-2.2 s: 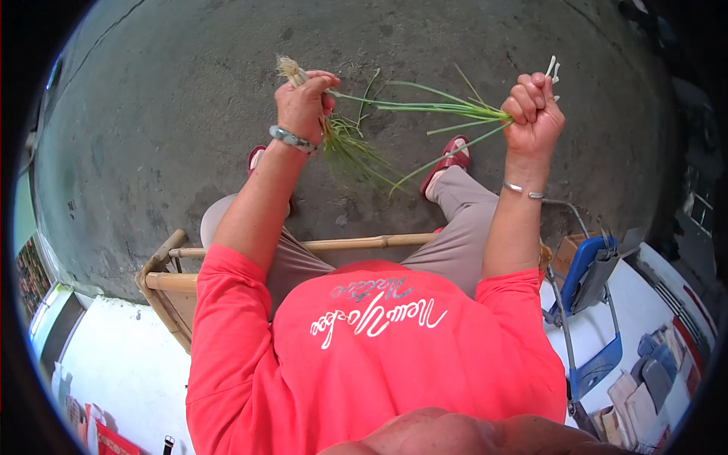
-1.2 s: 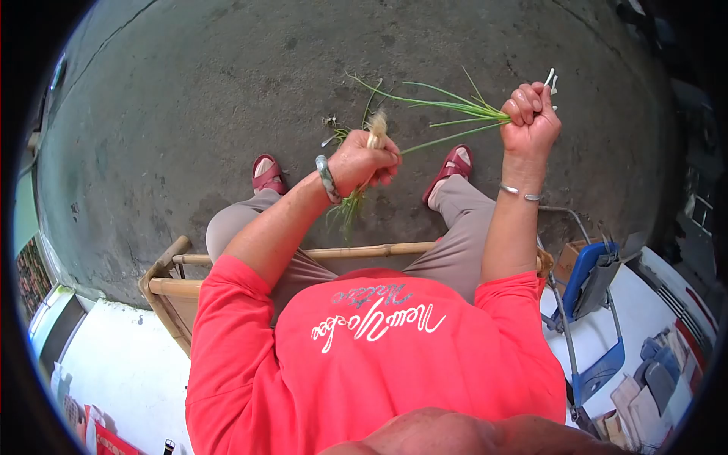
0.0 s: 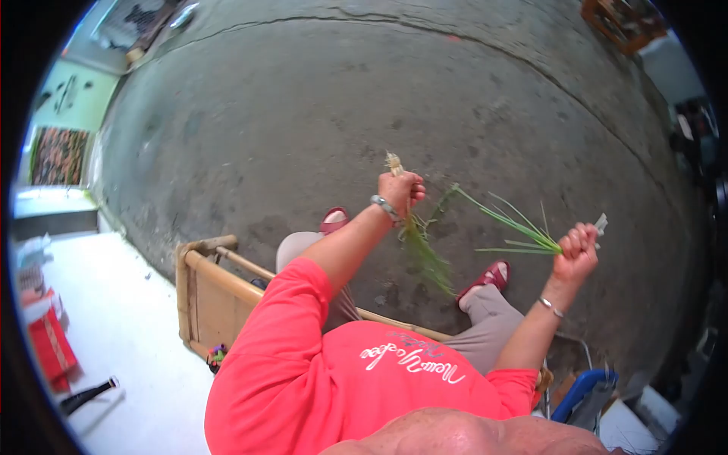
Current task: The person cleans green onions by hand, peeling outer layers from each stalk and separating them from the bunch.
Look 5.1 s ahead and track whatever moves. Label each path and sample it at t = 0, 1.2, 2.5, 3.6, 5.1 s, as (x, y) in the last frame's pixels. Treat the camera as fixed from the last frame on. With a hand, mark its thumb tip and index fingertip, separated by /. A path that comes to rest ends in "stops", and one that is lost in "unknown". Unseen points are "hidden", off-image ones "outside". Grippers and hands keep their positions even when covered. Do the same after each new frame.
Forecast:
bunch of unpeeled green onions with roots: (407, 214) (438, 217) (434, 229) (432, 221) (437, 229)
bunch of peeled green onions: (554, 247) (456, 227) (476, 236) (475, 232) (479, 236)
left hand: (418, 178)/(421, 181) (442, 177)/(459, 192) (456, 212)/(456, 213) (462, 211)/(461, 213) (462, 227)/(458, 229)
right hand: (593, 227)/(587, 232) (447, 212)/(448, 209) (462, 217)/(465, 223) (470, 213)/(468, 221) (474, 210)/(475, 216)

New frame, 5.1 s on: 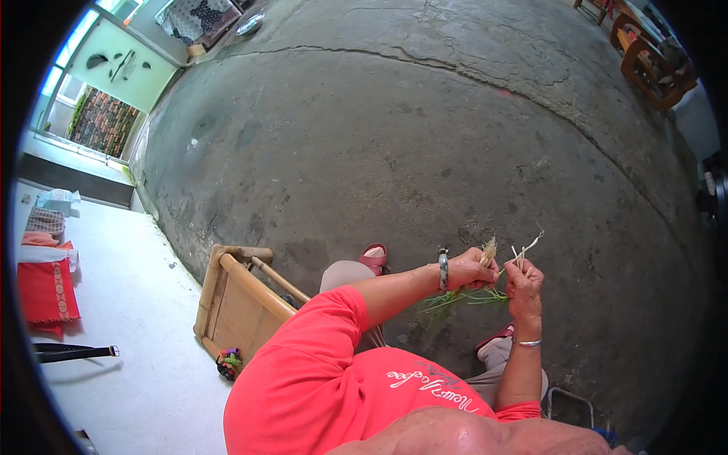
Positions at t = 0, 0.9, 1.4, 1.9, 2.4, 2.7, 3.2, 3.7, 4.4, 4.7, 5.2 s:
bunch of peeled green onions: (512, 287) (530, 289) (508, 281) (545, 288) (530, 290) (522, 284) (516, 286) (504, 285) (503, 281) stops
single thin green onion: (512, 259) (505, 265) (506, 261) (506, 271) (501, 256) (501, 250) (513, 268) (502, 269) (497, 266) (499, 268) (497, 261)
left hand: (497, 277)/(494, 278) (496, 273)/(493, 275) (498, 276)/(497, 275) (496, 278)/(492, 279) (496, 263)/(493, 264) (497, 258)/(499, 258) (499, 272)/(497, 274) (495, 259)/(495, 260) stops
right hand: (510, 263)/(511, 269) (544, 259)/(540, 262) (504, 266)/(504, 277) (563, 260)/(559, 265) (538, 259)/(532, 265) (512, 264)/(510, 267) (518, 263)/(514, 269) (497, 272)/(498, 282) stops

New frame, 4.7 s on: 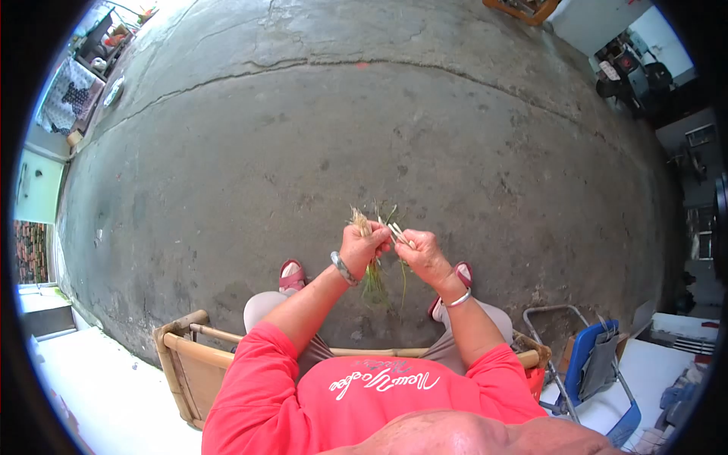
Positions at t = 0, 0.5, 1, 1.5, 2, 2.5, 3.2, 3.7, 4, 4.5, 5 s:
bunch of unpeeled green onions with roots: (370, 253) (370, 256) (370, 258) (369, 256) (368, 252) (368, 251) (366, 251) (366, 250) (367, 251) (345, 234) (365, 238)
left hand: (388, 229)/(389, 234) (385, 227)/(387, 229) (387, 230)/(388, 233) (388, 230)/(388, 233) (378, 226)/(377, 229) (364, 216)/(366, 220) (378, 219)/(379, 222) (376, 222)/(378, 225) (368, 220)/(371, 222) (356, 210)/(358, 201) (379, 239)/(376, 242)

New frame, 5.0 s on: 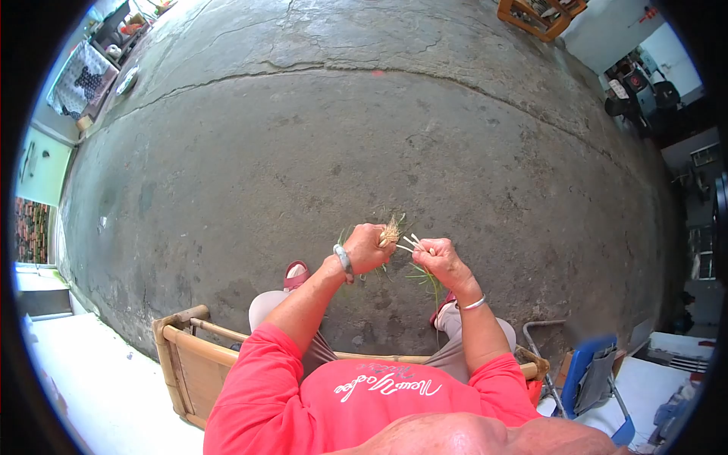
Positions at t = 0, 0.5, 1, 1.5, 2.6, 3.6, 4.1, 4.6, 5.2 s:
bunch of unpeeled green onions with roots: (378, 243) (382, 250) (380, 249) (386, 267) (370, 253) (377, 267) (385, 266) (382, 245) (384, 253)
bunch of peeled green onions: (425, 260) (422, 256) (425, 261) (423, 265) (471, 245) (482, 243) (475, 245) (436, 247) (425, 256)
left hand: (391, 245)/(388, 247) (399, 253)/(395, 257) (399, 250)/(395, 253) (391, 236)/(397, 237) (373, 220)/(379, 221) (391, 243)/(396, 243) (410, 259)/(411, 262) (374, 213)/(394, 216) (395, 239)/(399, 234)
right hand: (415, 254)/(424, 263) (414, 254)/(418, 260) (414, 252)/(422, 263) (413, 247)/(414, 261) (500, 212)/(488, 214) (512, 210)/(502, 216) (505, 210)/(495, 216) (428, 235)/(429, 241) (414, 244)/(419, 251)

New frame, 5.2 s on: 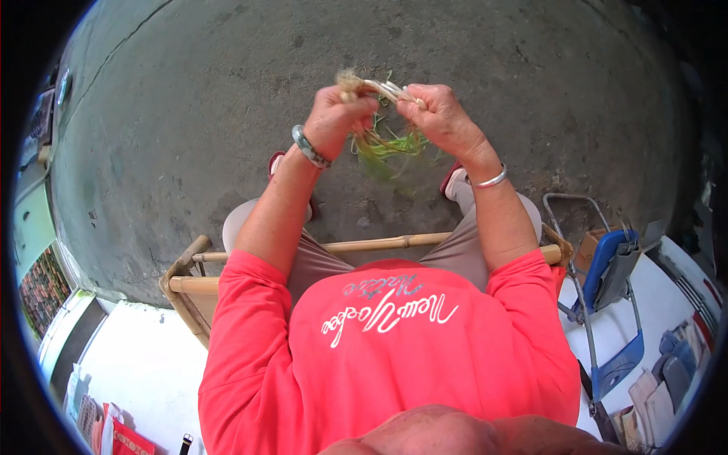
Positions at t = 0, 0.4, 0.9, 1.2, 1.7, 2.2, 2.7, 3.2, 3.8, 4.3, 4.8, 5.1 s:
bunch of unpeeled green onions with roots: (359, 123) (339, 113) (370, 137) (368, 138) (355, 125) (364, 134) (364, 141) (352, 130) (366, 129) stops
bunch of peeled green onions: (417, 119) (449, 111) (440, 113) (438, 114) (421, 123) (434, 122) (492, 101) (456, 109) (421, 116) (425, 121) (419, 123) (417, 123)
green onion stalk with roots: (381, 91) (433, 95) (415, 102) (410, 104) (380, 90) (394, 100) (396, 110) (373, 91) (394, 94) (396, 99) (380, 96) (379, 95)
left hand: (372, 102)/(376, 95) (352, 93)/(357, 86) (402, 122)/(406, 116) (397, 124)/(400, 119) (375, 100)/(377, 95) (388, 116)/(398, 97) (384, 136)/(403, 114) (365, 101)/(375, 89) (393, 116)/(394, 113) (394, 121)/(397, 116) (384, 108)/(386, 103) (386, 107)/(389, 104)
right hand: (399, 104)/(409, 113) (445, 69)/(444, 80) (427, 72)/(428, 83) (422, 73)/(426, 86) (394, 103)/(399, 111) (411, 93)/(419, 101) (494, 62)/(490, 70) (435, 82)/(433, 76) (398, 103)/(401, 111) (406, 96)/(415, 108) (396, 108)/(402, 115) (393, 118)/(398, 122)

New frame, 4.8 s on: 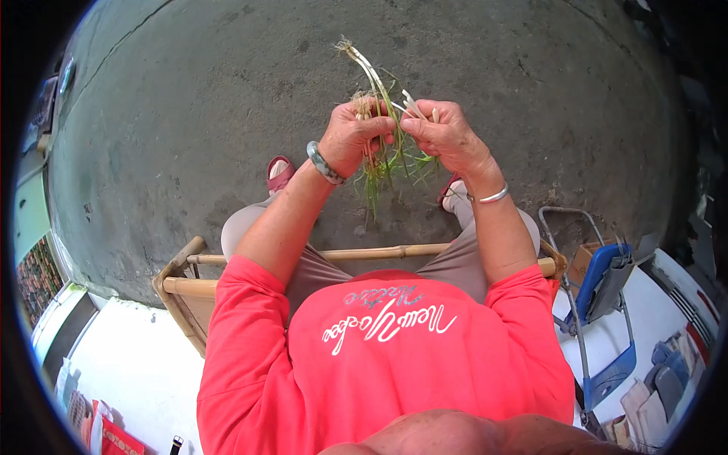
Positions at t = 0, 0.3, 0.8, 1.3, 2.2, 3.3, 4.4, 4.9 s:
bunch of unpeeled green onions with roots: (367, 142) (368, 142) (304, 113) (377, 148) (373, 141) (373, 140) (331, 114) (360, 130)
bunch of peeled green onions: (425, 136) (423, 137) (451, 132) (430, 135) (416, 135) (418, 134) (415, 141) (419, 143)
green onion stalk with roots: (388, 108) (386, 107) (274, 82) (396, 107) (378, 102) (373, 99) (320, 73) (383, 84)
left hand: (391, 120)/(393, 115) (393, 119)/(396, 116) (265, 66)/(279, 64) (402, 132)/(405, 131) (388, 116)/(392, 123) (393, 113)/(395, 115) (334, 75)/(339, 67) (389, 117)/(392, 117)
right hand: (404, 120)/(409, 128) (399, 131)/(404, 134) (437, 119)/(444, 126) (418, 115)/(421, 123) (398, 130)/(404, 140) (399, 127)/(403, 137) (401, 139)/(410, 148) (407, 133)/(414, 138)

